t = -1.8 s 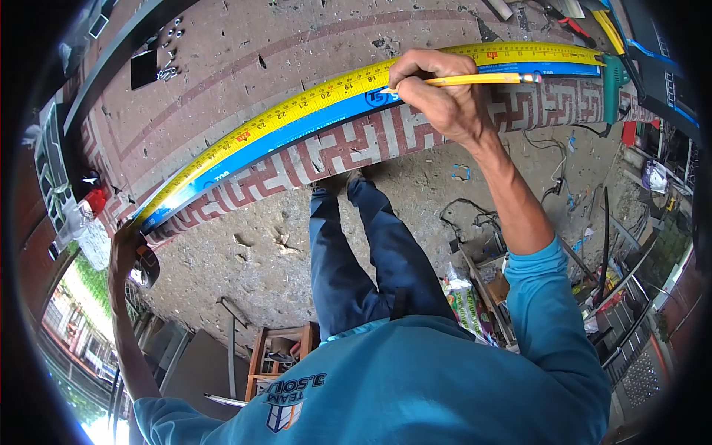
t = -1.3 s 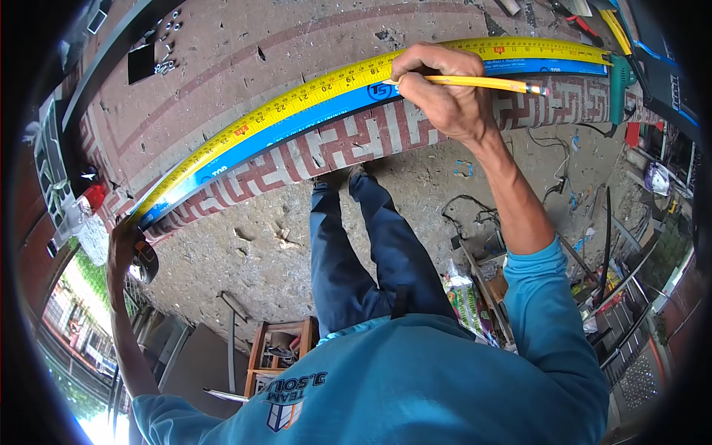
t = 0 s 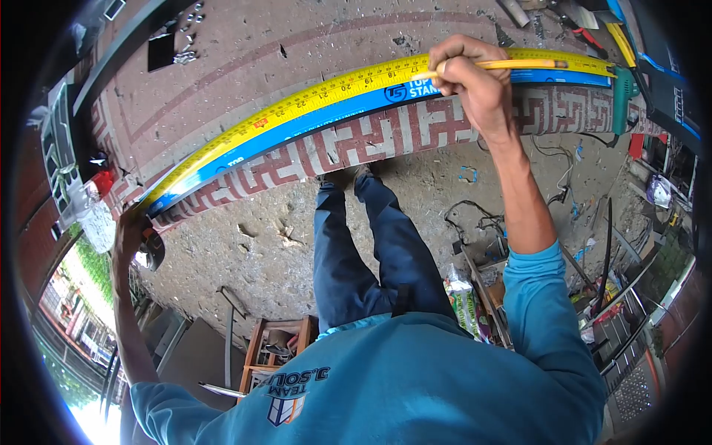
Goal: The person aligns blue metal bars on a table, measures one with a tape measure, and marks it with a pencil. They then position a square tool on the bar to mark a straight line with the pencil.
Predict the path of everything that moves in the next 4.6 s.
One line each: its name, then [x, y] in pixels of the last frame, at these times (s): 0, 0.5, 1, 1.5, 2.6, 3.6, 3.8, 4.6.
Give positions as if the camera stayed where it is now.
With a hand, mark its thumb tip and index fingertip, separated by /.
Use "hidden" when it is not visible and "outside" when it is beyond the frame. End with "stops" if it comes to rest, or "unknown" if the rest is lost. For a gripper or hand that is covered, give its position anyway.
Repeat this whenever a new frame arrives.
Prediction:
tape measure with yellow blade: [149, 249] [158, 244] [246, 320] [531, 235] [597, 103] [594, 111] stops
yellow pencil: [495, 66] [512, 164] [513, 222] [519, 129] [529, 66] [526, 69] stops
left hand: [140, 213]/[147, 213] [141, 217]/[146, 212] [263, 293]/[257, 277] [537, 197]/[511, 201] [140, 204]/[150, 205] [135, 206]/[145, 207] [138, 209]/[146, 209] [138, 204]/[144, 200]
right hand: [439, 65]/[432, 76] [471, 238]/[464, 246] [513, 216]/[498, 206] [526, 169]/[488, 159] [538, 78]/[547, 78] [540, 86]/[549, 81] stops

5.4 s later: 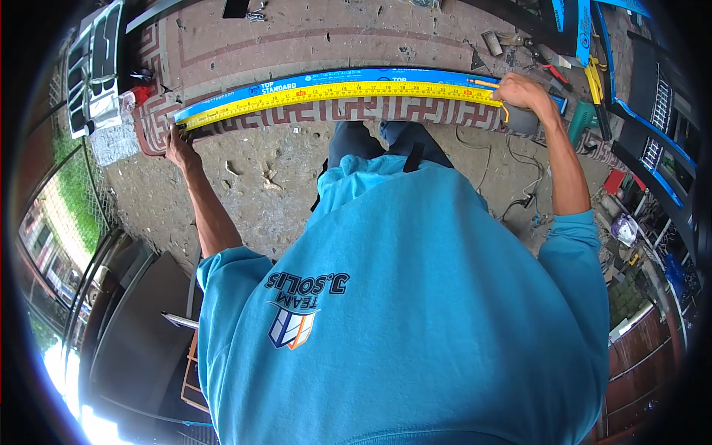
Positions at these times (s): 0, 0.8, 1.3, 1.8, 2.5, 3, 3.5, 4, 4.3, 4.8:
tape measure with yellow blade: [520, 118] [518, 118] [481, 140] [389, 135] [272, 122] [292, 117] [291, 116] [287, 116] stops
yellow pencil: [485, 83] [485, 82] [436, 102] [497, 57] [575, 113] [572, 109] [571, 110] [569, 126] [491, 97] [423, 87]
left hand: [171, 125]/[175, 123] [175, 125]/[176, 121] [154, 133]/[144, 134] [409, 92]/[405, 84] [295, 88]/[283, 93] [292, 86]/[282, 93] [290, 84]/[288, 84] [284, 88]/[288, 87] [280, 96]/[288, 88] [288, 89]/[290, 88]
right hand: [494, 96]/[503, 94] [498, 99]/[505, 94] [441, 120]/[441, 114] [470, 58]/[460, 55] [556, 93]/[554, 100] [553, 94]/[550, 97] [553, 94]/[551, 97] [576, 115]/[554, 111] [464, 87]/[452, 86] [391, 82]/[392, 84]

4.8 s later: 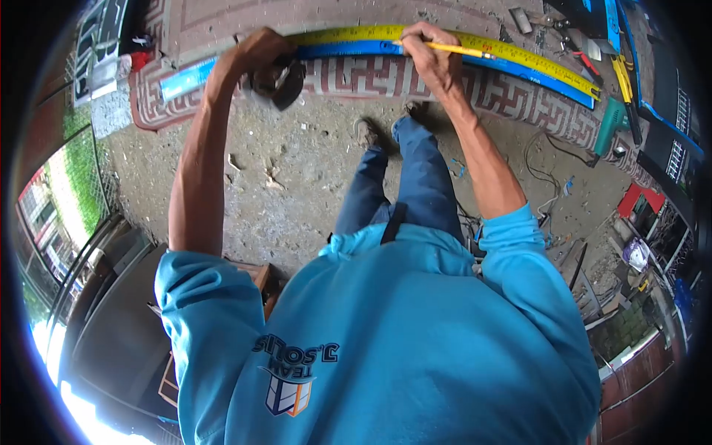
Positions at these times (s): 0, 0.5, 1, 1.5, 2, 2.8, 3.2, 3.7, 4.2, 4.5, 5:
right hand: [406, 40]/[407, 43] [406, 40]/[412, 47] [406, 40]/[412, 46] [406, 39]/[412, 44] [405, 38]/[411, 43] [405, 38]/[412, 47] [403, 36]/[405, 42] [404, 36]/[407, 41] [404, 37]/[410, 44] [400, 60]/[405, 66] [481, 229]/[481, 234]

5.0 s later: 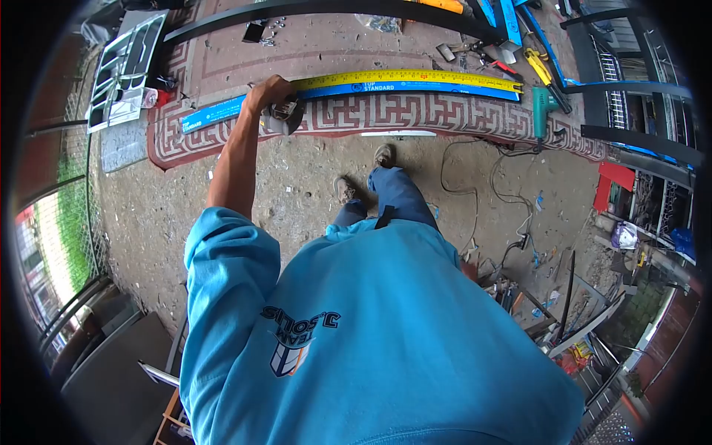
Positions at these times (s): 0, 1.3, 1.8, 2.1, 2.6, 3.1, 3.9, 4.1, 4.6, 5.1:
tape measure with yellow blade: [283, 115] [321, 113] [326, 109] stops
yellow pencil: hidden [383, 73] [383, 67] [387, 65] [384, 64] [386, 63] [402, 67] [403, 69] [401, 74] [400, 78]
left hand: [284, 98]/[287, 97] [348, 85]/[345, 78] [337, 82]/[332, 80] [334, 84]/[333, 83] [337, 80]/[324, 79] [334, 78]/[330, 73] [336, 82]/[328, 80] [334, 78]/[327, 80] [345, 71]/[330, 76] [342, 72]/[328, 75]
right hand: [464, 251]/[465, 256] [385, 76]/[387, 71] [384, 75]/[390, 73] [381, 76]/[390, 69] [376, 77]/[390, 71] [380, 75]/[393, 62] [381, 58]/[375, 70] [378, 66]/[373, 72] [378, 74]/[375, 77] [374, 80]/[374, 81]

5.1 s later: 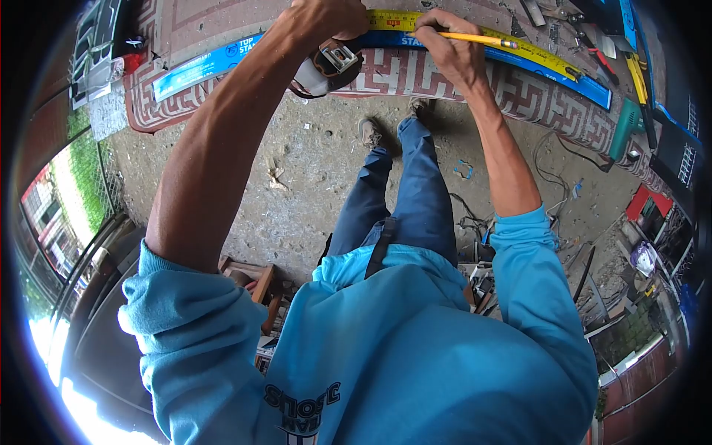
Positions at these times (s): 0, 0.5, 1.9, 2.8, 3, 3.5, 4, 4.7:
tape measure with yellow blade: [329, 67] [330, 69] [331, 68] [334, 68] [335, 68] [337, 67] [335, 70] [337, 80]
yellow pencil: [464, 37] [479, 26] [448, 39] [447, 42] [456, 33] [448, 39] [475, 39] [457, 45]
left hand: [364, 13]/[342, 16] [362, 15]/[341, 17] [358, 18]/[343, 21] [358, 20]/[345, 19] [361, 20]/[348, 22] [358, 22]/[346, 20] [352, 19]/[344, 18] [352, 24]/[344, 28]
right hand: [419, 32]/[419, 33] [427, 22]/[423, 30] [399, 30]/[401, 33] [399, 31]/[401, 30] [404, 26]/[402, 27] [398, 32]/[399, 35] [441, 12]/outside [435, 31]/[436, 15]

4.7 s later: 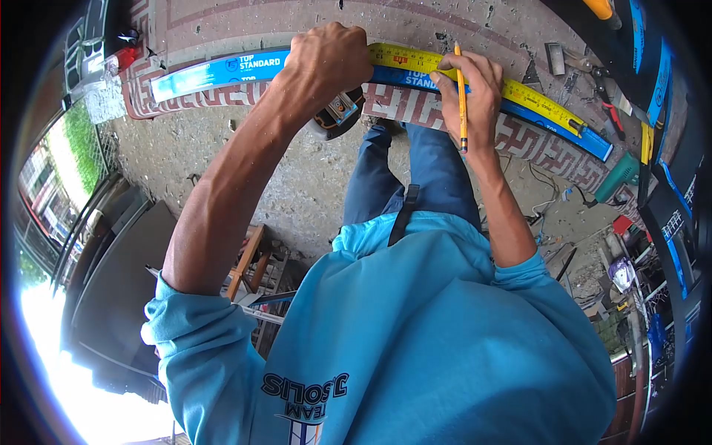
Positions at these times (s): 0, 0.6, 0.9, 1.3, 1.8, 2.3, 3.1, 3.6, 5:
tape measure with yellow blade: [337, 111] [334, 104] [342, 111] [236, 76] [191, 27] stops
yellow pencil: [461, 97] [460, 89] [482, 111] [474, 255] [522, 226] [636, 103] [635, 87] [620, 101] [653, 184]
red-handled snips: [610, 109] [610, 109] [610, 109] [610, 109] [610, 109] [610, 109] [610, 109] [608, 121] [575, 74]
left hand: [358, 53]/[349, 52] [357, 60]/[351, 54] [373, 85]/[366, 75] [196, 48]/[182, 31] [293, 32]/outside [524, 130]/[517, 89] [615, 101]/[604, 55] [612, 115]/[617, 90] [539, 56]/[538, 40]
right hand: [442, 76]/[447, 60] [440, 76]/[443, 60] [461, 93]/[468, 73] [479, 235]/[477, 228] [519, 223]/[511, 223] [624, 104]/[633, 107] [629, 99]/[629, 97] [620, 116]/[622, 109] [636, 193]/[638, 197]

